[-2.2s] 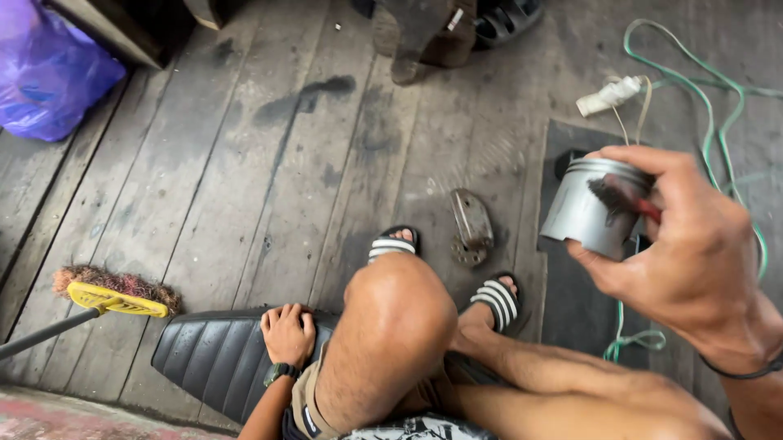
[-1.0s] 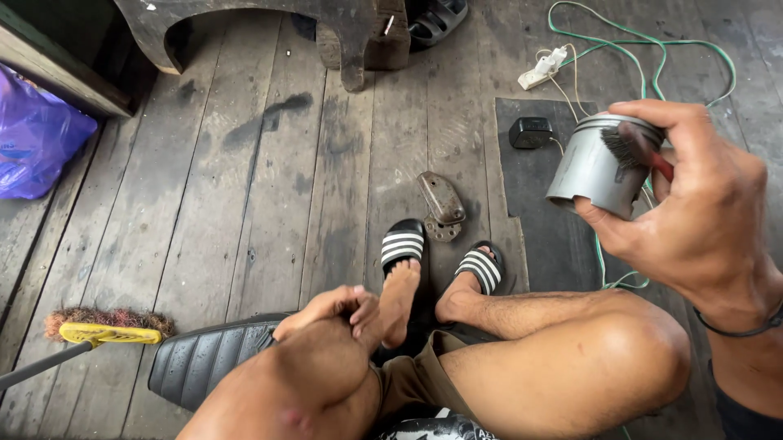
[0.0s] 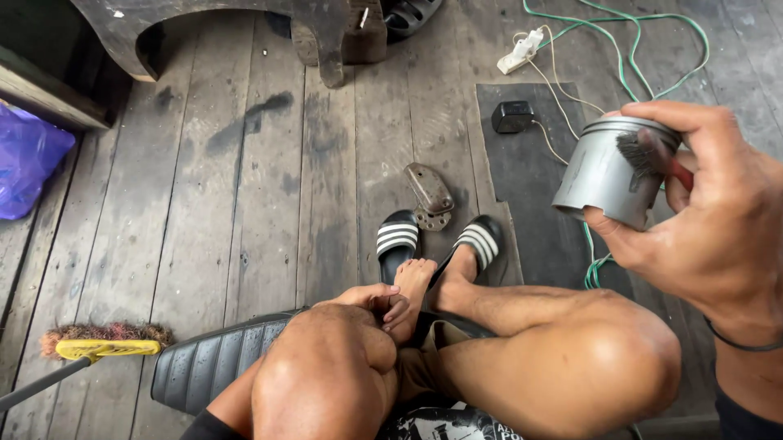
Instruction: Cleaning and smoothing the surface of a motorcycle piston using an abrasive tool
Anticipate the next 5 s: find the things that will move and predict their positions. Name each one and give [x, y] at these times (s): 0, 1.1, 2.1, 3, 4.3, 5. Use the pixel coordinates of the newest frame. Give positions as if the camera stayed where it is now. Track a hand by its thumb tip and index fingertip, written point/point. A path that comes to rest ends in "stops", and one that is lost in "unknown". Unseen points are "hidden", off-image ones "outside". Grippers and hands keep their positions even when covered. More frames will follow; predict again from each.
silver motorcycle piston: [614, 172] [640, 178] [518, 143] [455, 127] [457, 185] [490, 166]
small red-handled wire brush: [661, 160] [702, 169] [557, 129] [476, 114] [477, 179] [513, 157]
left hand: [436, 302]/[429, 299] [406, 297]/[396, 316] [387, 248]/[374, 242] [371, 267]/[360, 259] [368, 245]/[357, 241] [356, 257]/[346, 254]
right hand: [590, 197]/[641, 110] [599, 215]/[664, 111] [503, 177]/[525, 91] [436, 155]/[459, 88] [440, 219]/[459, 143] [462, 195]/[492, 123]

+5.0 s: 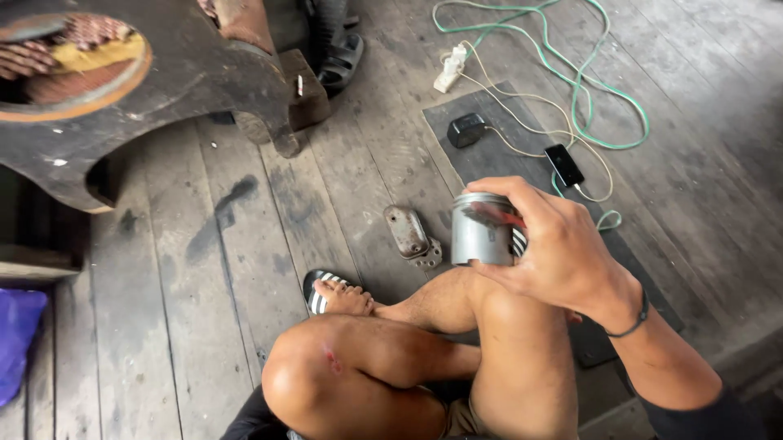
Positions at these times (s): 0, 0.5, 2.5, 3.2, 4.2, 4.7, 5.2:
silver motorcycle piston: [482, 229] [583, 204] [577, 215] [544, 174] [483, 261] [470, 283] [455, 325]
small red-handled wire brush: [500, 215] [606, 185] [612, 201] [563, 155] [511, 245] [483, 265] [516, 334]
left hand: [364, 318]/[353, 317] [276, 355]/[260, 352] unknown
right hand: [466, 263]/[469, 191] [565, 244]/[571, 165] [564, 245]/[572, 172] [538, 205]/[528, 142] [482, 285]/[482, 226] [461, 314]/[459, 247] [543, 349]/[512, 314]

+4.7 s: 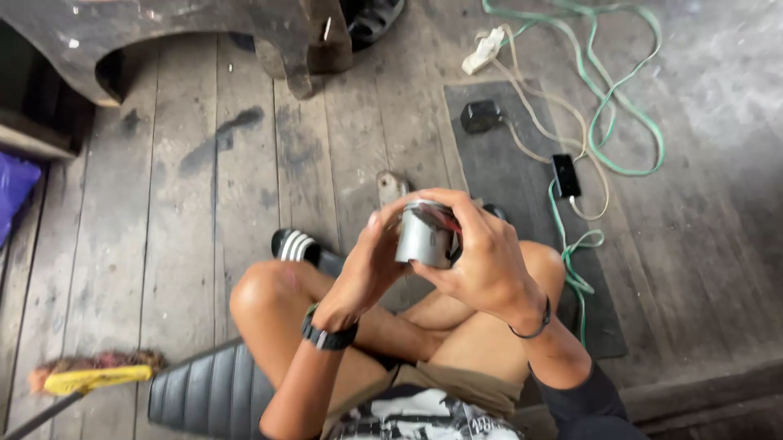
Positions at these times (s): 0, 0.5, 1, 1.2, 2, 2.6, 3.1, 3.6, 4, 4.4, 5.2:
silver motorcycle piston: [426, 235] [404, 272] [401, 288] [408, 288] [407, 294] [408, 306] [413, 307] [417, 315] [418, 318] [418, 319] [407, 313]
small red-handled wire brush: [442, 220] [447, 282] [413, 309] [416, 309] [421, 321] [429, 306] [434, 304] [436, 317] [429, 343] [440, 320] [417, 329]
left hand: [373, 210]/[423, 190] [380, 254]/[412, 234] [376, 267]/[403, 245] [382, 269]/[408, 246] [381, 270]/[413, 255] [397, 281]/[426, 268] [405, 285]/[426, 274] [406, 294]/[428, 278] [406, 297]/[428, 283] [409, 298]/[427, 287] [390, 293]/[411, 273]
right hand: [410, 260]/[424, 197] [464, 300]/[450, 266] [428, 311]/[429, 306] [431, 306]/[436, 304] [435, 316]/[434, 312] [437, 306]/[449, 288] [443, 302]/[455, 293] [433, 315]/[457, 302] [431, 339]/[450, 328] [449, 320]/[467, 317] [418, 332]/[421, 327]

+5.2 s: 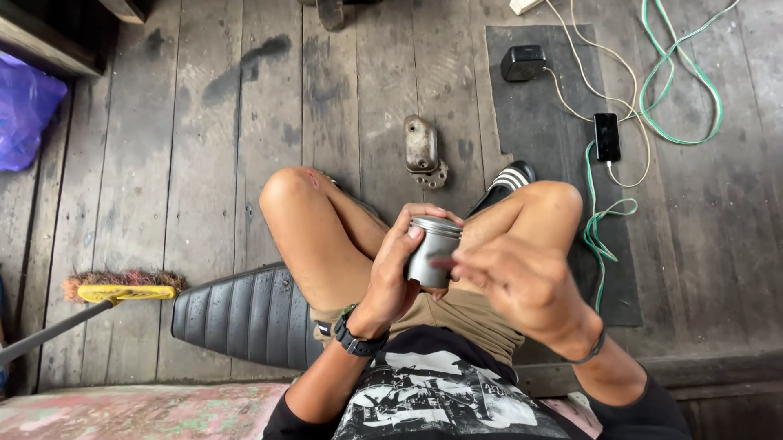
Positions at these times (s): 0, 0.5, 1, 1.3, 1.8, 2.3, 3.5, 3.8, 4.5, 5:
small red-handled wire brush: [447, 263] [444, 269] [442, 280] [444, 279] [448, 280] [450, 277] [453, 268] [448, 272] [454, 259] [458, 252]
left hand: [419, 229]/[441, 213] [419, 230]/[442, 214] [427, 231]/[448, 221] [429, 230]/[449, 220] [434, 231]/[454, 222] stops
right hand: [448, 266]/[451, 261] [445, 270]/[453, 276] [453, 289]/[452, 275] [452, 288]/[456, 276] [459, 288]/[459, 272] [460, 286]/[459, 271] [462, 280]/[460, 262] [457, 282]/[457, 268] [463, 270]/[464, 256] [468, 263]/[472, 251]

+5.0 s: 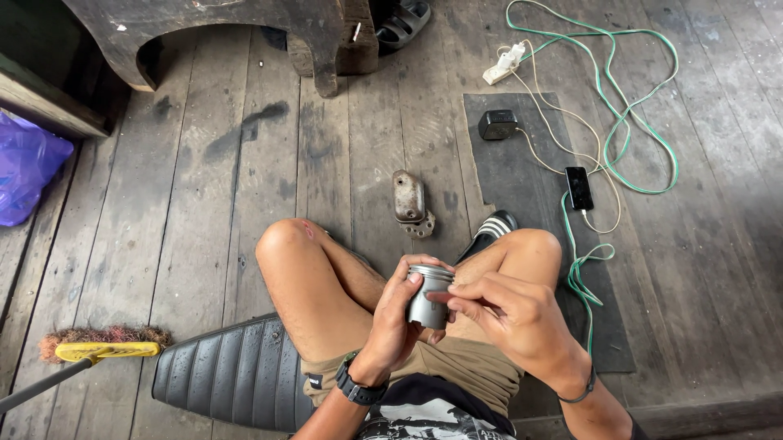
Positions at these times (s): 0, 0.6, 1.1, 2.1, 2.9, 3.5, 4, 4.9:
small red-handled wire brush: [444, 297] [438, 315] [439, 311] [440, 316] [446, 314] [439, 321] [436, 327] [449, 300]
right hand: [453, 307]/[457, 296] [447, 325]/[445, 310] [447, 323]/[446, 306] [452, 327]/[448, 310] [457, 324]/[454, 308] [447, 331]/[445, 314] [447, 334]/[445, 322] [461, 309]/[463, 299]

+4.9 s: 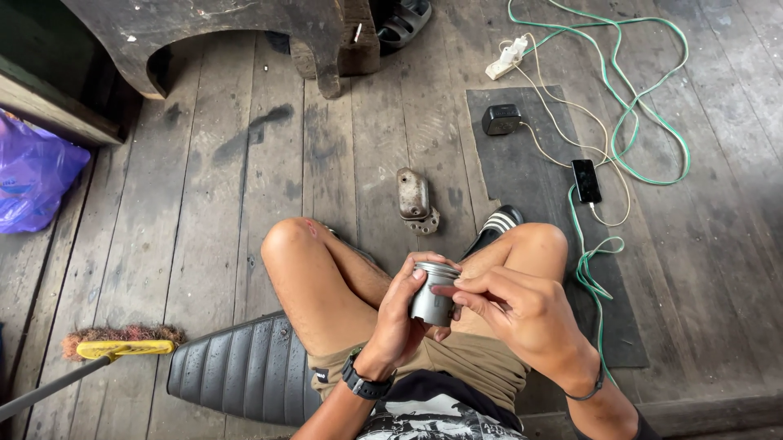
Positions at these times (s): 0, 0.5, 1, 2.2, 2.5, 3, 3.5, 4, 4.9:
small red-handled wire brush: [448, 291] [448, 291] [443, 302] [445, 291] [443, 300] [446, 294] [444, 300] [434, 319] [448, 292]
right hand: [459, 300]/[461, 290] [459, 299]/[461, 290] [455, 311]/[455, 298] [456, 302]/[458, 290] [453, 314]/[453, 299] [457, 304]/[460, 295] [455, 311]/[454, 298] [444, 330]/[442, 312] [458, 302]/[461, 291]

